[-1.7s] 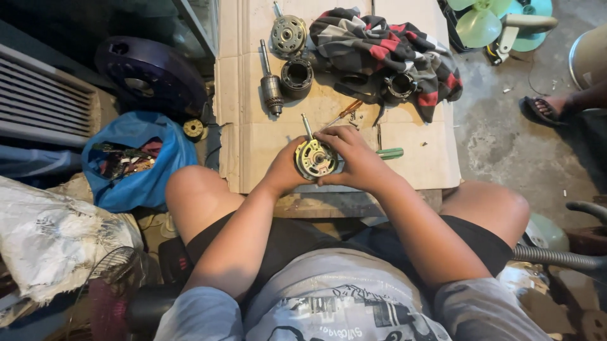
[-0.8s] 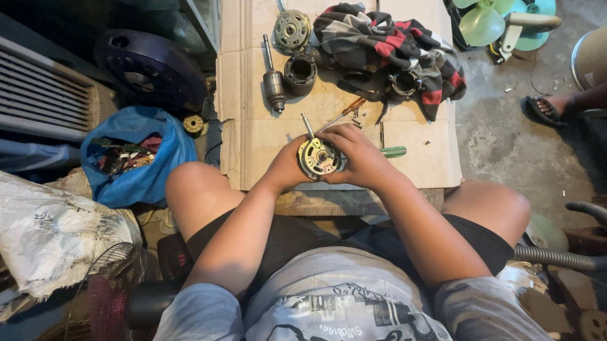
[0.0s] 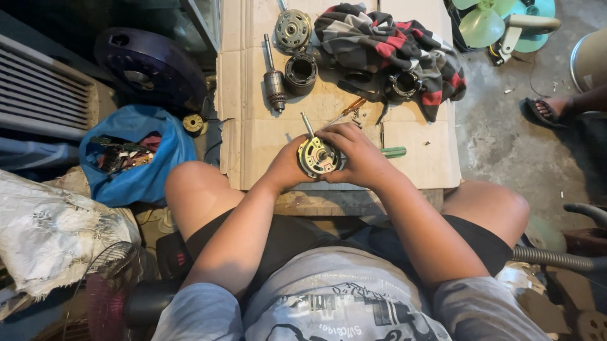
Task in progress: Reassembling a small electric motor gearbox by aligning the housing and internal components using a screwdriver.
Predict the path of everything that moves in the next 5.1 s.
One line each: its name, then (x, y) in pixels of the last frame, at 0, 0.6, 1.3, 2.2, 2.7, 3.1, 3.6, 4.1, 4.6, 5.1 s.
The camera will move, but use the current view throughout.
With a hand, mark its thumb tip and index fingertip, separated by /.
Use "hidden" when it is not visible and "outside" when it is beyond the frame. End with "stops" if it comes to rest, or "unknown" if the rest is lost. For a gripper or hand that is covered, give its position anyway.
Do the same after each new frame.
right hand: (319, 179)/(320, 136) (320, 178)/(319, 135) (318, 178)/(326, 137) (317, 176)/(333, 139) (310, 175)/(338, 145) (310, 175)/(338, 148) (311, 182)/(336, 139) (312, 175)/(329, 134) (324, 180)/(321, 134) (322, 175)/(323, 136)

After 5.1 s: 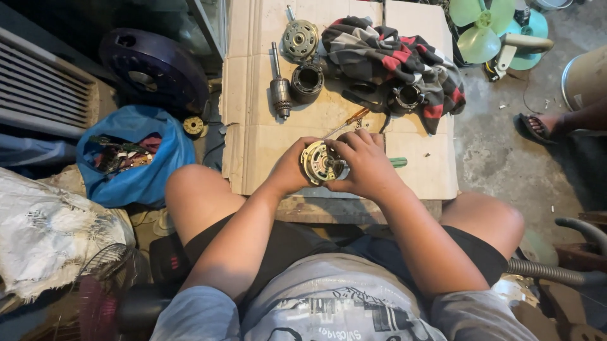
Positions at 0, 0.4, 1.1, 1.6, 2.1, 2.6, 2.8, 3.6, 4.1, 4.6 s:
small electric motor with brass-colored end cover: (322, 162) (321, 162) (323, 160) (322, 159) (332, 169) stops
right hand: (327, 183)/(330, 145) (325, 184)/(331, 144) (318, 182)/(343, 150) (320, 195)/(336, 134) (339, 190)/(337, 145) (340, 189)/(342, 149) stops

